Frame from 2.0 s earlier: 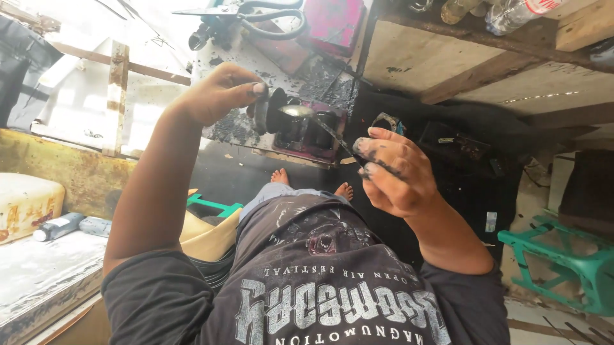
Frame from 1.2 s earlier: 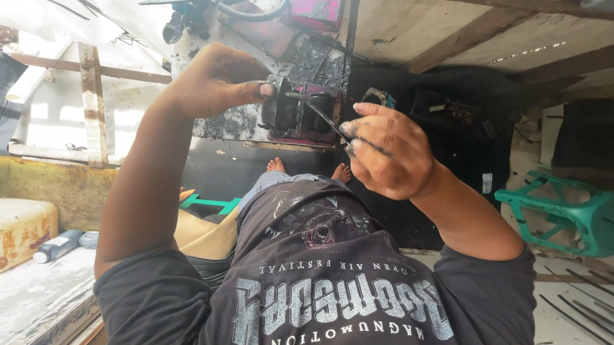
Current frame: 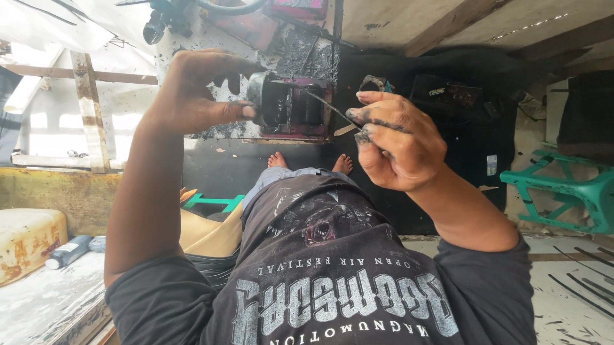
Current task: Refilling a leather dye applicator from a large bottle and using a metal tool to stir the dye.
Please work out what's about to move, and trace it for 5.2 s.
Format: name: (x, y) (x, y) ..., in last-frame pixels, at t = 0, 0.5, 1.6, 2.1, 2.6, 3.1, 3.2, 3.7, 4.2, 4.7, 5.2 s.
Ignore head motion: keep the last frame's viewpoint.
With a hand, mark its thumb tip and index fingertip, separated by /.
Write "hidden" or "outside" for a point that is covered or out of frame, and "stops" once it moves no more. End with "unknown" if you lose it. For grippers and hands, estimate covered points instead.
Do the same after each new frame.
dye-stained metal spoon: (324, 103) (313, 106) (314, 106) (317, 117) (324, 86) (316, 95) (315, 95) (320, 105) (324, 98) (306, 111) (326, 94)
small round black dye cup: (266, 98) (258, 96) (272, 100) (269, 100) (267, 102) (267, 108) (266, 109) (275, 108) (274, 100) stops
left hand: (254, 116)/(258, 73) (241, 106)/(254, 69) (271, 124)/(267, 72) (265, 125)/(264, 75) (255, 125)/(260, 75) (250, 125)/(266, 83) (250, 125)/(267, 84) (265, 119)/(277, 87) (264, 115)/(274, 77) (264, 105)/(271, 77) (262, 113)/(273, 73)
right hand: (365, 144)/(368, 137) (364, 150)/(367, 141) (341, 145)/(352, 137) (352, 141)/(353, 146) (383, 111)/(389, 105) (366, 96)/(368, 88) (363, 98)/(367, 89) (361, 114)/(361, 111) (368, 107)/(372, 108) (326, 141)/(344, 145) (362, 108)/(364, 104)

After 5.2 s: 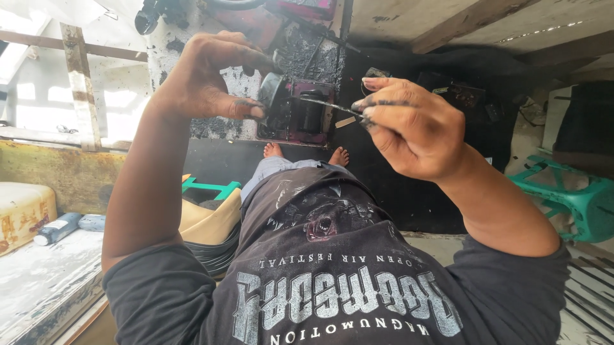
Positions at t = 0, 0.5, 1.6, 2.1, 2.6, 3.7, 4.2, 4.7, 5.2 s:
dye-stained metal spoon: (331, 105) (334, 91) (337, 80) (292, 108) (297, 110) (311, 115) (300, 131) (320, 92) (313, 92)
small round black dye cup: (273, 99) (270, 97) (256, 97) (245, 97) (248, 90) (247, 84) (264, 102) (265, 101) (252, 89)
left hand: (262, 117)/(275, 73) (260, 123)/(270, 73) (253, 129)/(248, 74) (234, 125)/(239, 71) (233, 117)/(241, 61) (229, 61)/(234, 90) (257, 80)/(250, 95) (255, 98)/(262, 76) (243, 97)/(248, 63)
right hand: (368, 123)/(369, 119) (377, 89)/(379, 83) (389, 71)/(394, 66) (326, 119)/(320, 126) (331, 122)/(324, 129) (360, 148)/(360, 159) (331, 160)/(341, 165) (368, 91)/(371, 83) (357, 96)/(360, 89)

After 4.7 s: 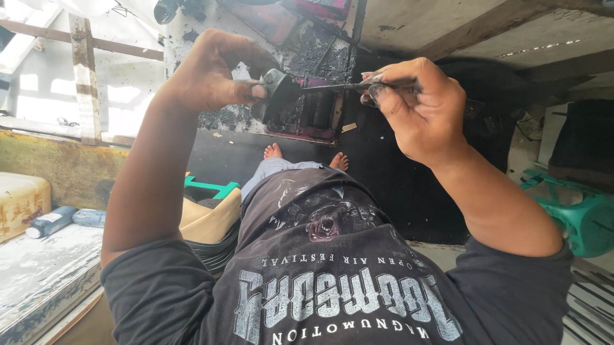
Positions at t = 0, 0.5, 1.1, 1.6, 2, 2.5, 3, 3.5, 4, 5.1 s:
dye-stained metal spoon: (331, 88) (325, 87) (300, 98) (305, 94) (321, 79) (330, 66) (317, 61) (334, 64) (336, 74) (484, 158)
small round black dye cup: (275, 97) (262, 84) (239, 83) (232, 81) (228, 84) (228, 89) stops
left hand: (266, 92)/(273, 72) (255, 91)/(260, 59) (233, 95)/(233, 57) (226, 102)/(224, 58) (228, 109)/(217, 64) (218, 117)/(197, 75) (197, 88)/(196, 84) (170, 69)/(173, 53) (189, 57)/(191, 37) unknown
right hand: (378, 90)/(382, 82) (369, 92)/(371, 86) (334, 112)/(329, 117) (341, 113)/(341, 115) (365, 81)/(370, 75) (372, 57)/(375, 47) (354, 53)/(356, 43) (382, 45)/(388, 42) (385, 54)/(386, 54) (512, 173)/(512, 173)

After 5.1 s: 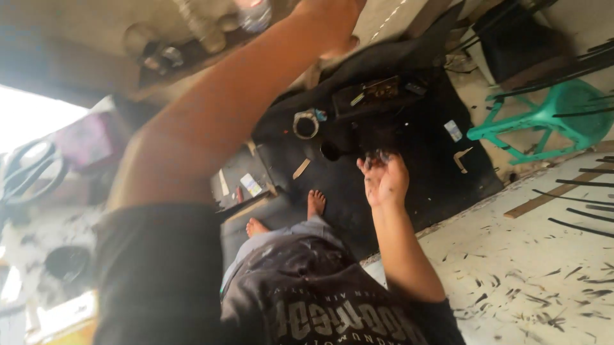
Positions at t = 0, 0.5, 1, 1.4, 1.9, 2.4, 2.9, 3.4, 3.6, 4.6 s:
dye-stained metal spoon: (353, 156) (395, 158) (411, 137) (401, 121) (278, 138) (135, 190) (54, 268) (77, 233) (87, 227) (102, 223)
large grey plastic dye bottle: hidden hidden outside (351, 26) (90, 166) outside outside outside outside outside
right hand: (385, 154)/(383, 155) (422, 164)/(423, 167) (441, 145)/(438, 149) (435, 122)/(433, 128) (312, 118)/(312, 121) (175, 169)/(171, 161) (116, 282)/(101, 287) (114, 226)/(110, 220) (121, 216)/(120, 209) (125, 200)/(130, 192)

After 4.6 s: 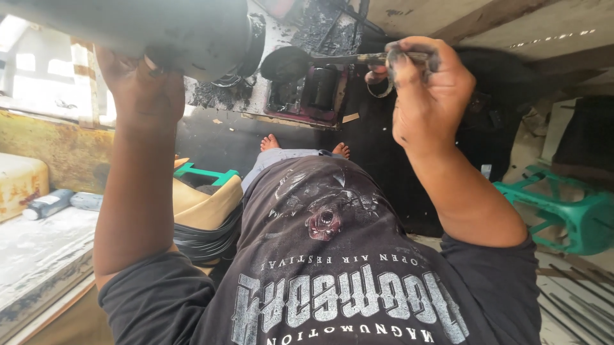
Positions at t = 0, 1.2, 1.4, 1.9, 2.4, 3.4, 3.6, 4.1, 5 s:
dye-stained metal spoon: (336, 59) (319, 75) (335, 70) (326, 65) (324, 47) (332, 49) (331, 48) (322, 55) (345, 57)
large grey plastic dye bottle: (163, 29) (199, 36) (201, 29) (214, 22) (225, 31) (199, 32) (202, 34) (208, 37) (210, 31)
left hand: (150, 46)/outside (157, 43)/outside (161, 31)/outside (192, 17)/(193, 17) (195, 17)/outside (153, 23)/outside (155, 22)/(158, 2) (156, 27)/outside (179, 40)/outside
right hand: (396, 55)/(397, 50) (361, 93)/(356, 93) (400, 104)/(395, 93) (350, 99)/(347, 93) (357, 60)/(353, 48) (383, 36)/(384, 33) (391, 29)/(391, 25) (363, 50)/(357, 46) (402, 58)/(398, 48)

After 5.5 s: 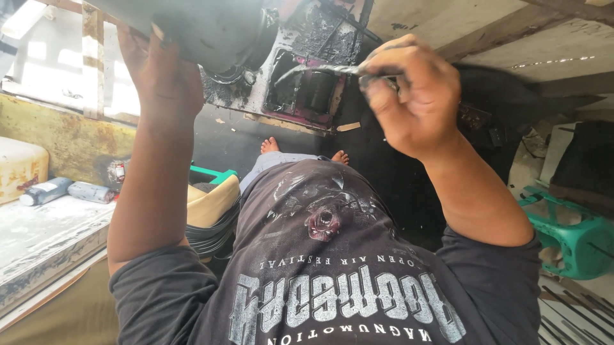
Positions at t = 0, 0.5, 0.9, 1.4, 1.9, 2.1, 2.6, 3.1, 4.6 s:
dye-stained metal spoon: (331, 68) (337, 75) (318, 87) (312, 79) (316, 73) (312, 73) (294, 76) (288, 68) (320, 57)
large grey plastic dye bottle: (187, 24) (198, 29) (219, 29) (223, 31) (224, 33) (213, 31) (215, 30) (209, 24) (165, 40)
left hand: (161, 24)/outside outside/(168, 12) (190, 30)/(185, 30) (197, 13)/(198, 0) (205, 2)/(215, 1) (204, 0)/outside outside outside (91, 16)/(108, 9)
right hand: (370, 76)/(369, 72) (395, 129)/(391, 112) (350, 130)/(335, 117) (335, 103)/(320, 94) (346, 86)/(340, 73) (343, 84)/(336, 71) (323, 79)/(317, 72) (325, 70)/(319, 65) (357, 55)/(352, 50)

